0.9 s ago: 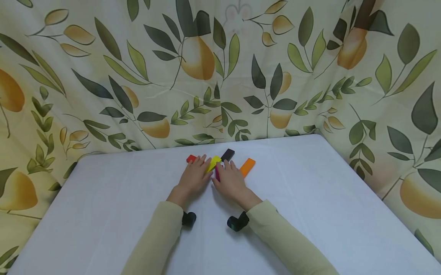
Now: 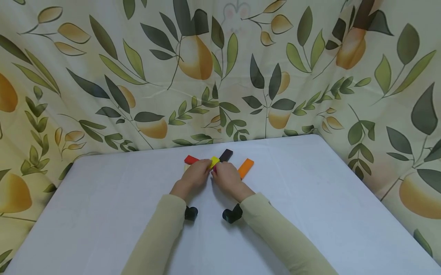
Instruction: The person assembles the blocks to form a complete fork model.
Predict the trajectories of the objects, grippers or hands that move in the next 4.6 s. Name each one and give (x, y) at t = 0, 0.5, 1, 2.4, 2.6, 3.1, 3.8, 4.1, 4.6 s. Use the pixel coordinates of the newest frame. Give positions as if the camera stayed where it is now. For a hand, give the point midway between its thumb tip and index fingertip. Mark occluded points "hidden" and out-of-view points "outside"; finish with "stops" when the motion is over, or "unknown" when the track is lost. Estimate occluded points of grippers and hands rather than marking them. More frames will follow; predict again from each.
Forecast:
yellow block: (213, 163) (212, 163) (213, 165) (213, 169) (213, 170) (213, 172) (213, 176) stops
magenta block: (217, 174) (217, 175) (217, 177) (218, 182) (218, 183) (219, 185) (221, 190) (221, 192) (222, 195)
left hand: (220, 166) (219, 169) (219, 173) (220, 178) (221, 178) (221, 180) (222, 183) stops
right hand: (222, 174) (222, 173) (223, 176) (224, 182) (225, 182) (226, 185) (227, 190) (227, 192) (227, 195)

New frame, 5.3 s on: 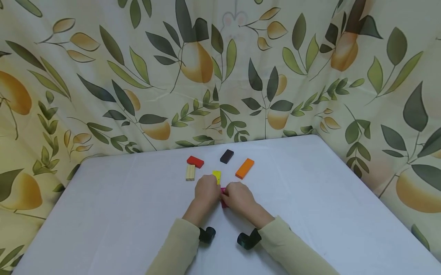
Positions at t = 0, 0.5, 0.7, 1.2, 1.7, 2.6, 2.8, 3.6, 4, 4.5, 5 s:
yellow block: (216, 180) (217, 182) (217, 182) (218, 185) (217, 188) (217, 188) (218, 189) (219, 192) stops
magenta block: (225, 198) (226, 201) (226, 202) (227, 207) (228, 207) (228, 207) (228, 208) (229, 215) (228, 218) (224, 218) (224, 217)
left hand: (225, 188) (226, 189) (226, 190) (227, 192) (222, 176) (225, 179) (226, 180) (226, 182) stops
right hand: (230, 198) (231, 202) (231, 202) (231, 208) (231, 208) (231, 208) (231, 209) (233, 216) (232, 218) (228, 219) (227, 219)

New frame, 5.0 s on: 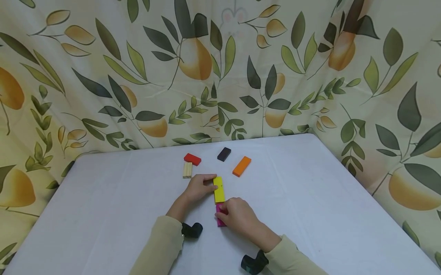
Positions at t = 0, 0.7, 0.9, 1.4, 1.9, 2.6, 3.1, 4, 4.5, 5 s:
right hand: (225, 217) (224, 215) (225, 214) (226, 213) (227, 205) (236, 186) (246, 174) (256, 164) stops

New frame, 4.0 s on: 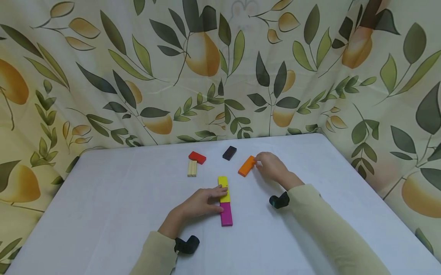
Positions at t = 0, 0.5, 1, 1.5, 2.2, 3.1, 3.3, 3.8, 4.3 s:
orange block: (247, 166) (247, 167) (248, 167) (246, 167) (244, 167) (242, 166) (243, 165) (241, 167) (238, 170)
right hand: (263, 164) (261, 163) (260, 164) (258, 164) (257, 166) (256, 167) (257, 167) (255, 170) (251, 172)

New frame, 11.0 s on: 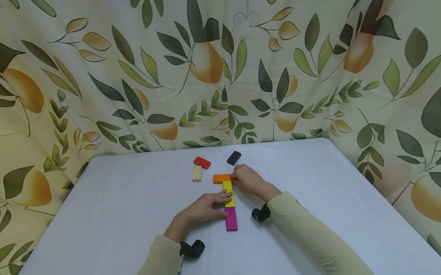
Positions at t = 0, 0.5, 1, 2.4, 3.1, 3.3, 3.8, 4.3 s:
left hand: (239, 206) (239, 205) (240, 199) (240, 192) stops
right hand: (239, 180) (239, 181) (240, 176) (242, 163) (240, 164) stops

